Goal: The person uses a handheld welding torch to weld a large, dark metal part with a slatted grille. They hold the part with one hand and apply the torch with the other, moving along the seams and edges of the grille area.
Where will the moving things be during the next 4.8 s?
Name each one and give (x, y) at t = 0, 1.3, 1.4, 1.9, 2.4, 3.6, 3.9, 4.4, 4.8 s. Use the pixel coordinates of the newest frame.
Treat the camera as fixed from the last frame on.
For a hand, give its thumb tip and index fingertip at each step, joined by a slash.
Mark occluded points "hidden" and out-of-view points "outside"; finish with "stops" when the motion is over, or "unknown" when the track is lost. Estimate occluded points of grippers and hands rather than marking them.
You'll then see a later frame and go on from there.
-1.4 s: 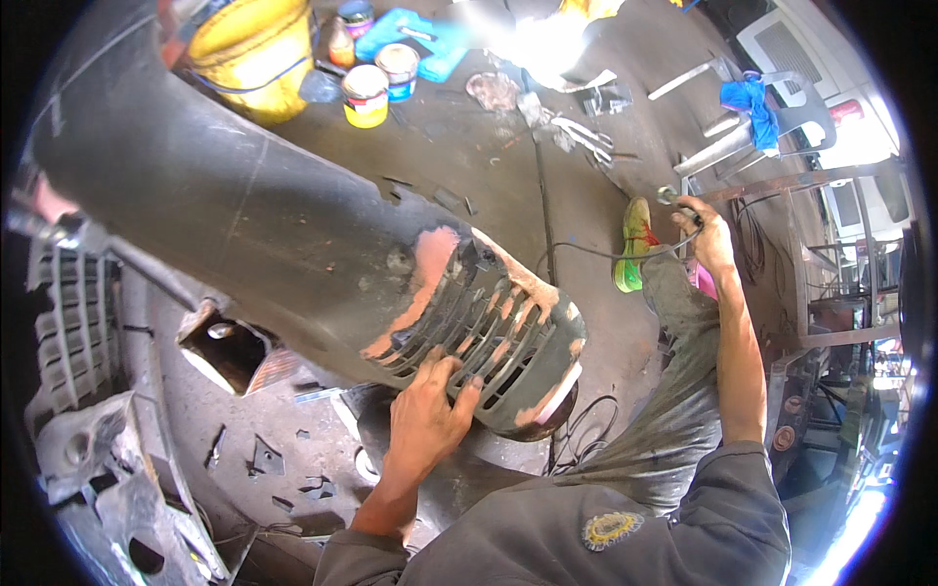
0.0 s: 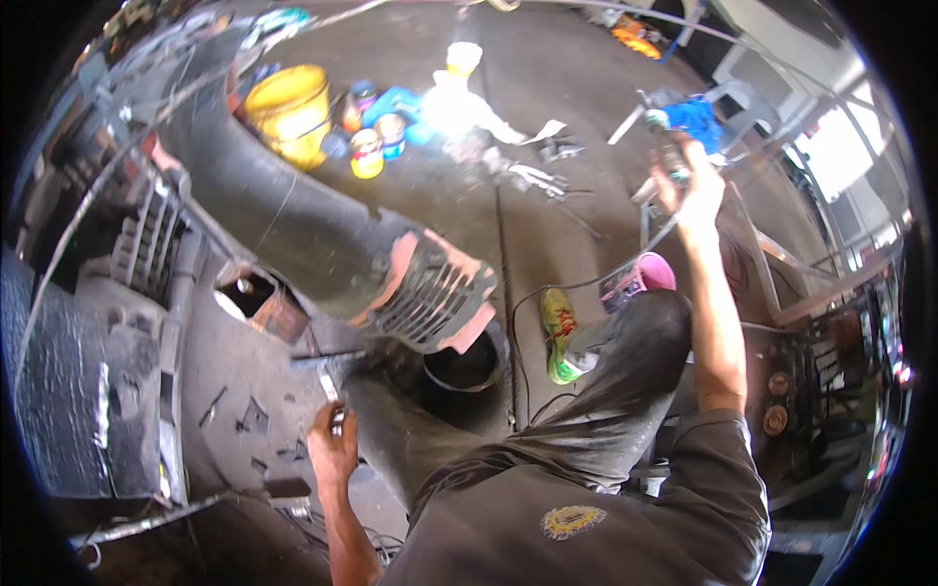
corded soldering iron (welding tool): (667, 146) (545, 170) (524, 187) (502, 207) (485, 227) (468, 249) stops
small gray plastic filler strip: (328, 385) (385, 270) (389, 275) (410, 263) (408, 262) (435, 277) stops
left hand: (350, 416)/(341, 408) (385, 271)/(379, 267) (394, 276)/(388, 275) (400, 271)/(407, 278) (402, 269)/(414, 276) (428, 277)/(430, 282) stops
right hand: (654, 160)/(670, 138) (560, 169)/(561, 154) (541, 188)/(542, 170) (516, 212)/(517, 193) (508, 236)/(493, 214) (489, 259)/(474, 240) stops

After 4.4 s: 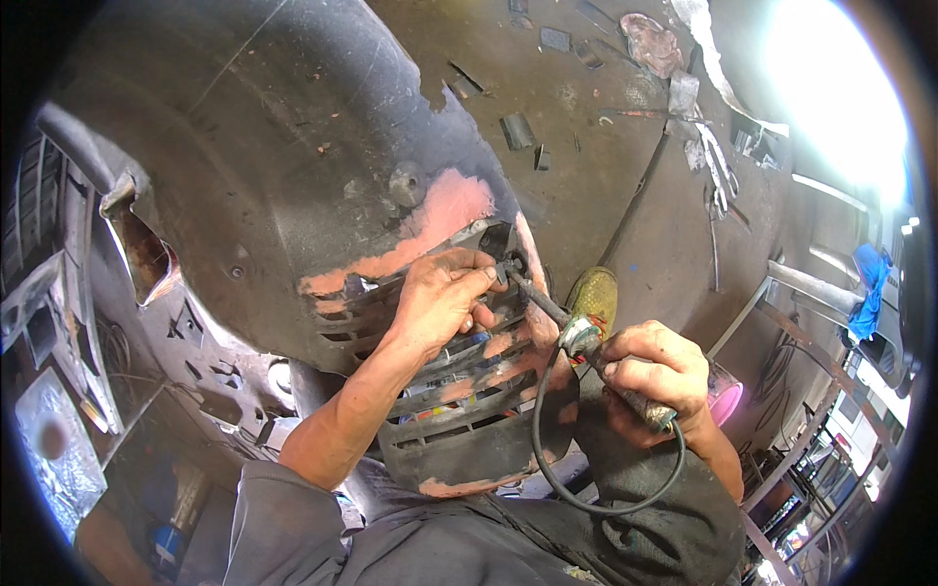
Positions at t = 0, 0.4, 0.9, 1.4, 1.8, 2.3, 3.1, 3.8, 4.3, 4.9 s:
right hand: (608, 400)/(610, 373) (611, 396)/(610, 370) (611, 396)/(607, 368) (613, 399)/(609, 372) (616, 402)/(612, 374) (620, 400)/(617, 376) (622, 393)/(621, 367) stops

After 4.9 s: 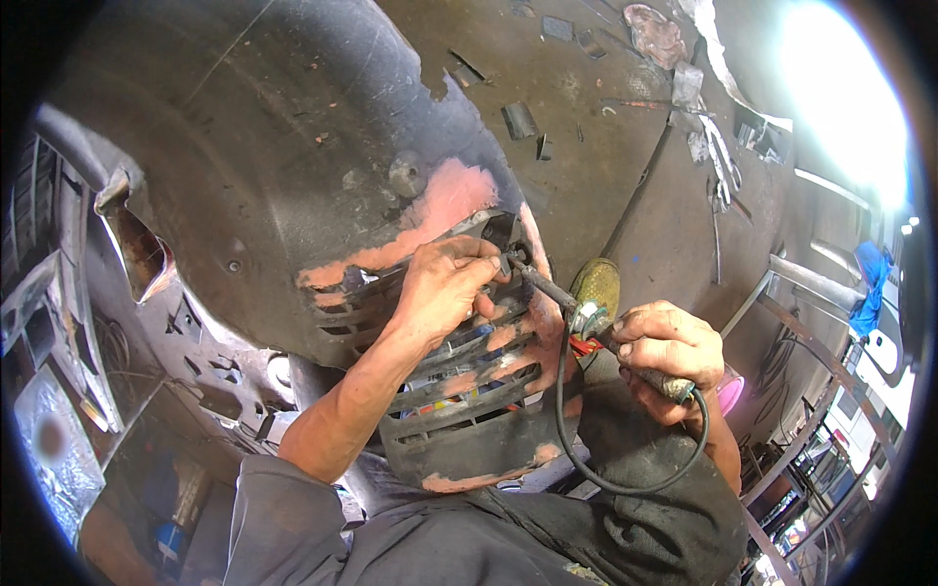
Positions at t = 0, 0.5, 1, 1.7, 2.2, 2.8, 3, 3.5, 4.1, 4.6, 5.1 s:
right hand: (631, 388)/(625, 353) (632, 381)/(626, 349) (634, 381)/(628, 349) (640, 373)/(638, 347) (639, 389)/(638, 361) (636, 385)/(635, 359) (635, 383)/(633, 356) (637, 383)/(633, 354) (645, 380)/(635, 342) (645, 377)/(636, 340) (641, 370)/(637, 343)

